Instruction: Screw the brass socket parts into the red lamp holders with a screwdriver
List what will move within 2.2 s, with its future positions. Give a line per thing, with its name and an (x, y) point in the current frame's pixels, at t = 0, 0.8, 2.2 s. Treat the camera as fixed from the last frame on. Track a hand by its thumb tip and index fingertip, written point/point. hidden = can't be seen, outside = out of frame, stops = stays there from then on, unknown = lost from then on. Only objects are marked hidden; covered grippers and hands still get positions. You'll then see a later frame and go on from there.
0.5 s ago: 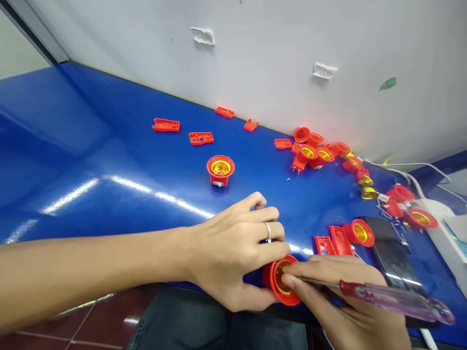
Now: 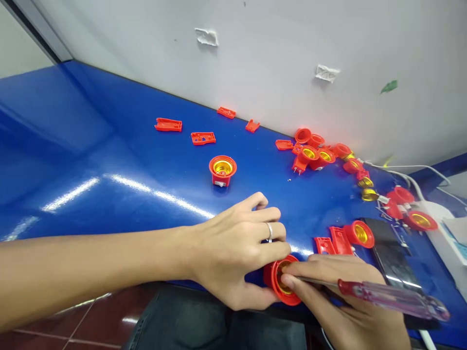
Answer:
screwdriver with translucent red-purple handle: (349, 287) (337, 280) (326, 260)
left hand: (283, 286)/(281, 263) (282, 284)/(280, 263) (333, 276)/(328, 273)
right hand: (288, 270)/(292, 297) (289, 269)/(291, 302) (294, 268)/(305, 289)

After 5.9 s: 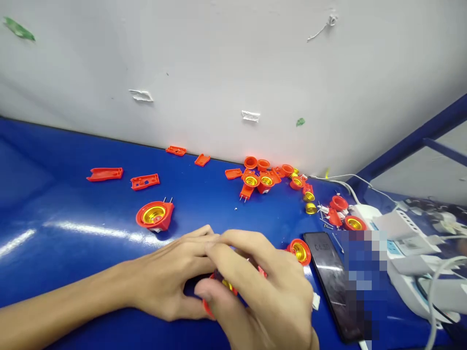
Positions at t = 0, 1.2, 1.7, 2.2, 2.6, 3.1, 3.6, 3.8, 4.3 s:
screwdriver with translucent red-purple handle: hidden (216, 279) (220, 289) (224, 298) (222, 287) (233, 295) (222, 292) (219, 293) (200, 302)
right hand: (207, 269)/(206, 266) (232, 275)/(207, 261) unknown

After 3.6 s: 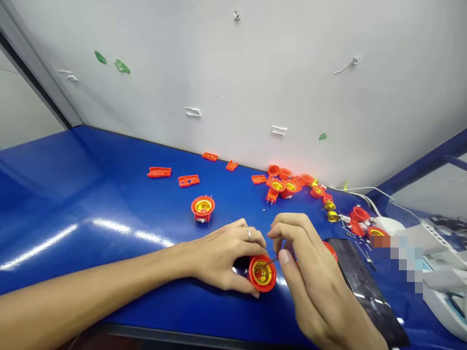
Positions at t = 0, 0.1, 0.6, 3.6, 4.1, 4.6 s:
screwdriver with translucent red-purple handle: (280, 256) (279, 256) (269, 257) hidden hidden (225, 267)
red lamp holder with brass socket: (262, 273) (262, 273) (262, 276) (248, 222) (246, 219) (231, 246)
right hand: (287, 249)/(269, 245) (290, 254)/(271, 238) (285, 254)/(261, 233) (248, 249)/(252, 251) (241, 232)/(244, 207) (272, 272)/(261, 226)

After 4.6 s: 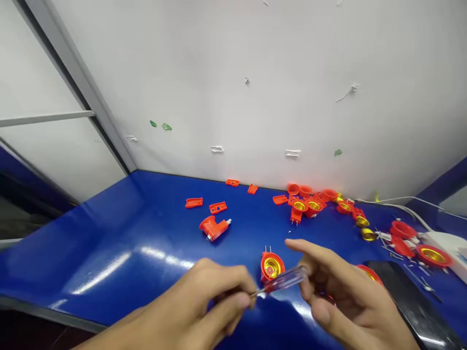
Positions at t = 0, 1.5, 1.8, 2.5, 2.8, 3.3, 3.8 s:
screwdriver with translucent red-purple handle: (269, 287) (280, 242) (277, 238) (279, 235) (278, 238) hidden hidden
left hand: (257, 301)/(253, 318) (276, 283)/(273, 264) (277, 282)/(272, 267) (274, 279)/(268, 265) (274, 274)/(269, 262) (265, 257)/(264, 234) (293, 269)/(313, 272)
right hand: (311, 291)/(295, 249) (276, 240)/(284, 253) (266, 228)/(282, 247) (272, 232)/(275, 236) (263, 234)/(279, 245) unknown

